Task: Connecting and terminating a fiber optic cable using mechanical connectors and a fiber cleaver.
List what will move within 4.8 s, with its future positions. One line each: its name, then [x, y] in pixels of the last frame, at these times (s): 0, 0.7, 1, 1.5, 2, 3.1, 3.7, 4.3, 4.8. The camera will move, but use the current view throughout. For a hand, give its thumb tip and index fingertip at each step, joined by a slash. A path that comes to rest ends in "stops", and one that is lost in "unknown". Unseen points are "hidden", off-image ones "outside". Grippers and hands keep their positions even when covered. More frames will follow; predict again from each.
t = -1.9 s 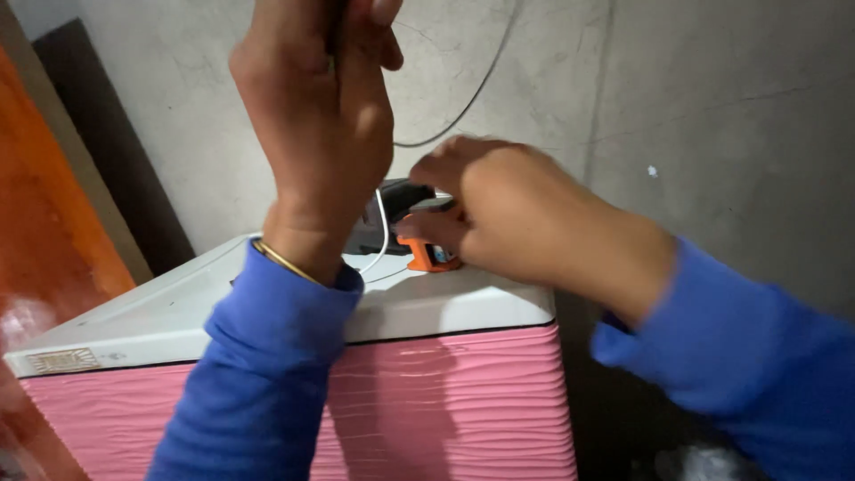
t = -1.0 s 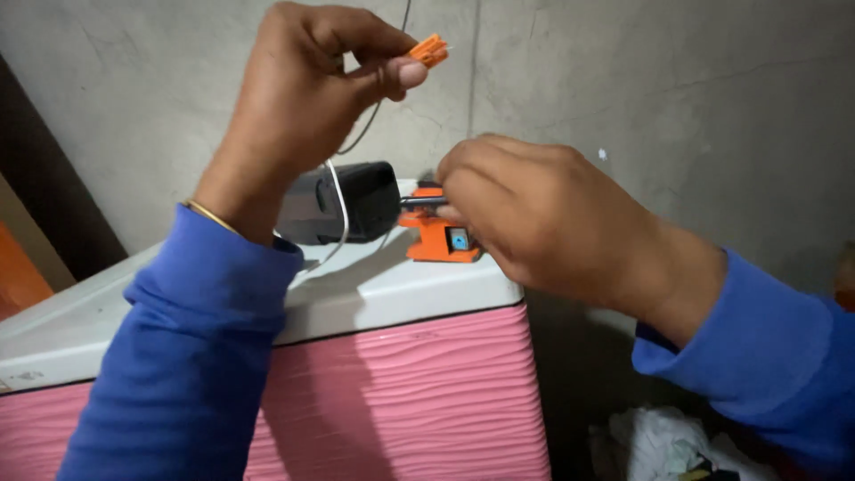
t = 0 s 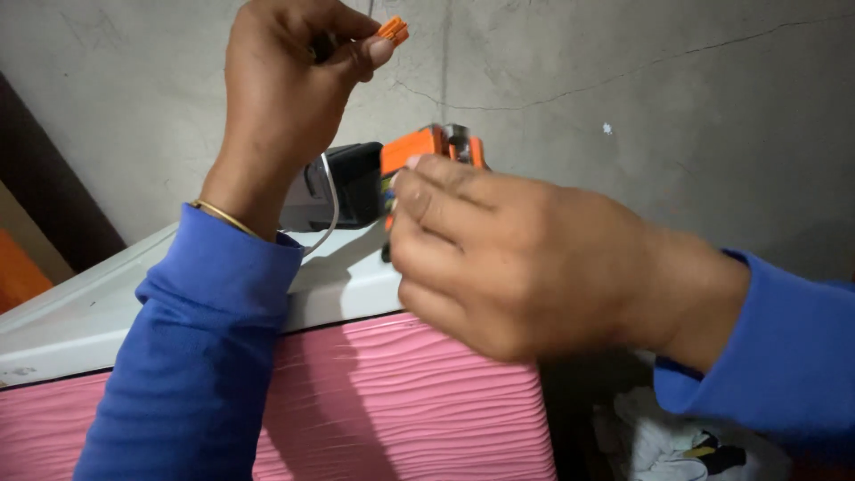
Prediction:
orange fiber cleaver: [425, 152] [607, 125] [611, 133] [586, 158] [573, 161] [569, 180] [536, 169] [531, 179] [531, 181]
orange fiber holder guide: [390, 32] [529, 158] [564, 178] [515, 222] [505, 223] [509, 250] [491, 245] [480, 250] [479, 251]
black fiber optic cable with orange end clip: [358, 58] [392, 11] [447, 26] [396, 76] [406, 70] [425, 89] [421, 86] [411, 97] [388, 105]
green and white fiber connector: hidden [436, 112] [480, 128] [491, 170] [481, 168] [494, 197] [493, 188] [485, 192] hidden
left hand: [393, 32]/[378, 36] [510, 159]/[496, 146] [552, 182]/[534, 169] [557, 215]/[581, 120] [550, 213]/[571, 125] [563, 235]/[572, 158] [538, 218]/[554, 145] [530, 229]/[555, 168] [529, 223]/[554, 167]
right hand: [433, 276]/[444, 255] [673, 17]/[672, 22] [680, 37]/[687, 47] [633, 80]/[635, 76] [642, 86]/[644, 80] [606, 225]/[623, 197] [605, 270]/[660, 231] [577, 255]/[597, 245] [588, 260]/[578, 220]

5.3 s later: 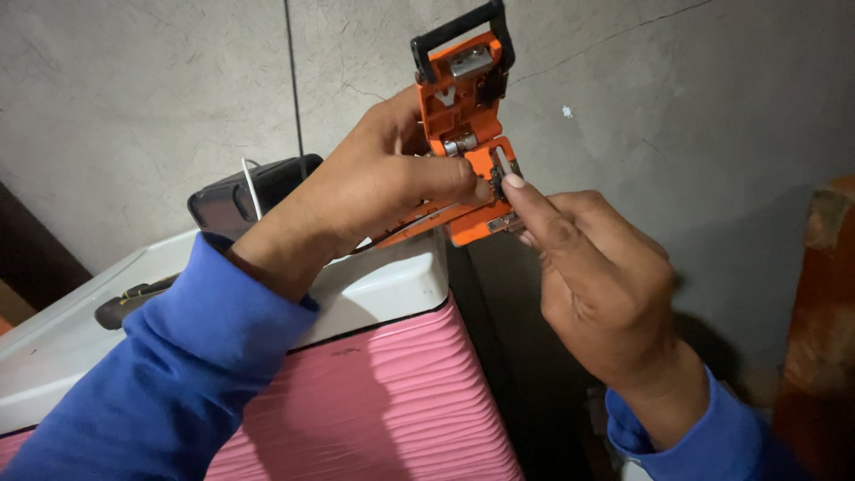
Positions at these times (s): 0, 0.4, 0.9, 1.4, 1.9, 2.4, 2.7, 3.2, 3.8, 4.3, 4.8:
left hand: [475, 179]/[490, 111] [468, 181]/[487, 119] [470, 203]/[495, 148] [472, 203]/[493, 128] [465, 194]/[490, 119] [453, 186]/[485, 110] [467, 200]/[489, 133] [462, 195]/[490, 122] [462, 194]/[490, 111] [475, 213]/[495, 157] [474, 203]/[500, 116]
right hand: [539, 219]/[512, 176] [527, 225]/[510, 187] [528, 241]/[545, 206] [532, 236]/[529, 195] [534, 224]/[504, 180] [526, 223]/[522, 190] [523, 227]/[530, 192] [527, 227]/[506, 182] [523, 231]/[529, 195] [524, 236]/[529, 207] [532, 232]/[509, 192]

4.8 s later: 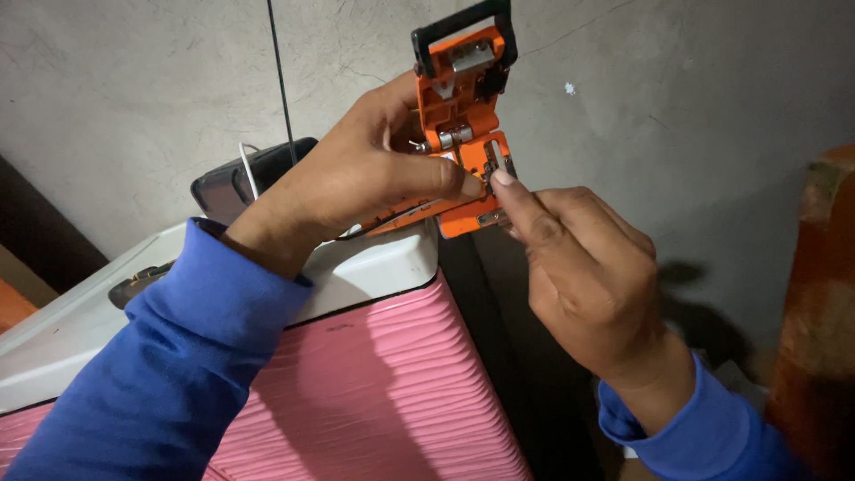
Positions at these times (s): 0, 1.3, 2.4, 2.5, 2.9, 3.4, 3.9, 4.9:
orange fiber cleaver: [464, 135] [457, 136] [461, 129] [460, 131] [460, 142] [465, 142] [461, 138] [501, 159]
left hand: [467, 185]/[493, 95] [464, 189]/[488, 103] [451, 175]/[485, 87] [454, 180]/[488, 85] [466, 196]/[495, 119] [466, 194]/[493, 97] [468, 195]/[493, 113] [486, 183]/[501, 114]
right hand: [527, 213]/[500, 172] [521, 214]/[509, 174] [523, 213]/[505, 178] [520, 217]/[508, 183] [516, 227]/[523, 204] [531, 217]/[502, 178] [524, 220]/[518, 192] [566, 99]/[541, 85]

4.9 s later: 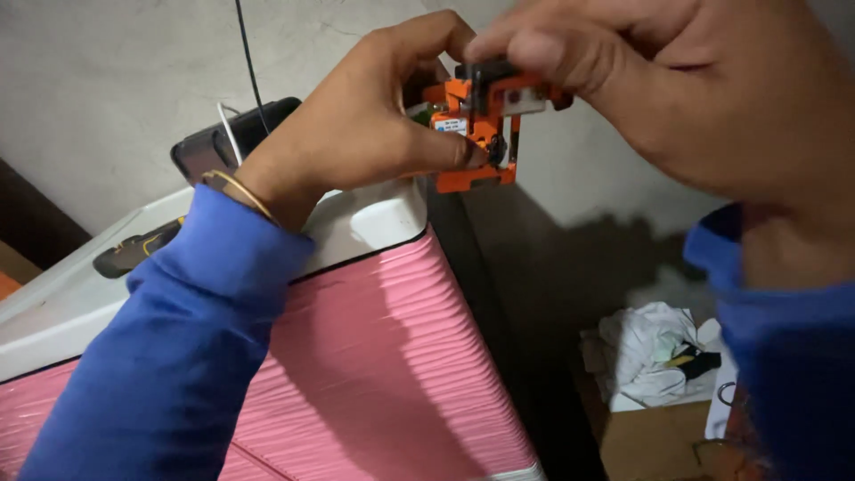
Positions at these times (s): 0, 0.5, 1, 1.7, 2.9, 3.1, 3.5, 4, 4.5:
orange fiber cleaver: [481, 127] [367, 12] [337, 144] [207, 161] stops
orange fiber holder guide: hidden hidden outside [36, 80] [273, 192] stops
black fiber optic cable with orange end clip: [250, 67] [139, 39] outside [147, 93] outside outside outside outside outside
green and white fiber connector: [425, 116] hidden hidden hidden hidden hidden hidden [217, 158] [287, 145]
left hand: [468, 154]/[480, 81] [351, 31]/outside outside [73, 51]/[98, 117] [265, 194]/[248, 173] [220, 158]/[234, 151] [268, 129]/[278, 101] [130, 83]/[198, 95] [92, 95]/[264, 83]

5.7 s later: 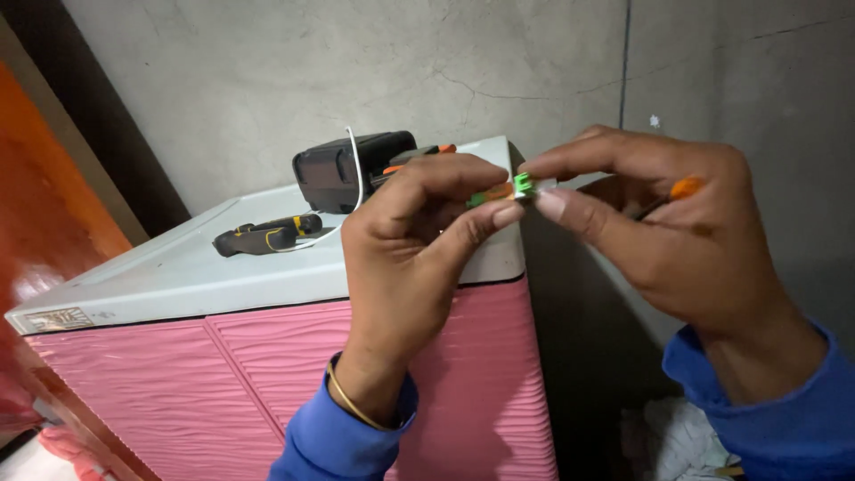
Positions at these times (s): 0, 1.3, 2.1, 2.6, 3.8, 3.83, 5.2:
black fiber optic cable with orange end clip: [625, 67] [731, 84] [706, 67] [719, 72] [714, 73] [713, 74] [707, 81]
green and white fiber connector: [502, 192] [441, 166] [435, 169] [448, 173] [465, 173] [465, 173] [485, 181]
left hand: [505, 202]/[496, 192] [422, 166]/[436, 165] [414, 169]/[428, 161] [422, 173]/[441, 169] [438, 174]/[459, 164] [439, 175]/[459, 165] [458, 185]/[472, 174]
right hand: [549, 209]/[530, 176] [546, 226]/[539, 227] [540, 230]/[524, 224] [547, 227]/[531, 221] [541, 219]/[528, 215] [543, 220]/[531, 214] [538, 206]/[528, 203]

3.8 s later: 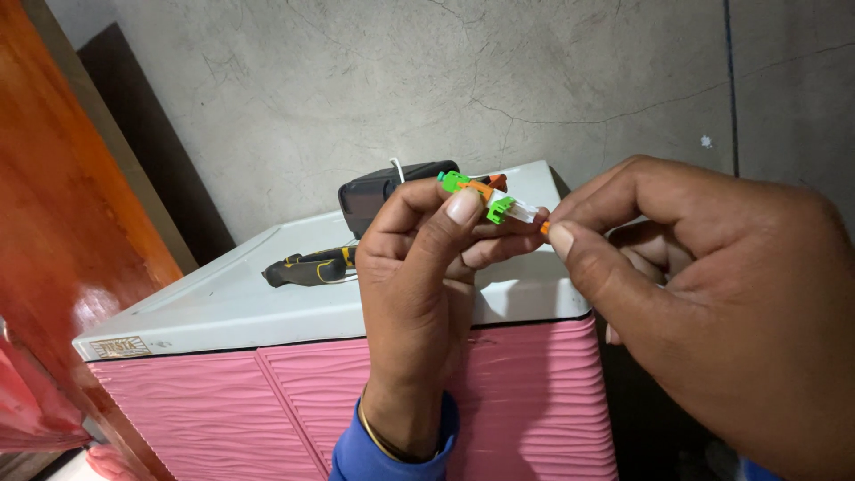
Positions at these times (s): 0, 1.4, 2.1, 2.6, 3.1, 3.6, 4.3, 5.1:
black fiber optic cable with orange end clip: [732, 91] [726, 99] [701, 97] [783, 104] [844, 112] [781, 71] [677, 76] outside
green and white fiber connector: [484, 195] [504, 202] [509, 204] [505, 204] [514, 206] [523, 208] [387, 228] [415, 233]
left hand: [459, 197]/[479, 187] [477, 206]/[491, 196] [484, 210]/[497, 199] [482, 211]/[496, 198] [551, 226]/[536, 204] [562, 242]/[554, 223] [412, 223]/[397, 207] [385, 151]/[385, 153]
right hand: [563, 240]/[551, 234] [558, 226]/[548, 223] [560, 223]/[557, 228] [569, 227]/[548, 205] [582, 249]/[548, 240] [545, 255]/[557, 198] [562, 229]/[559, 208] [421, 112]/[421, 95]

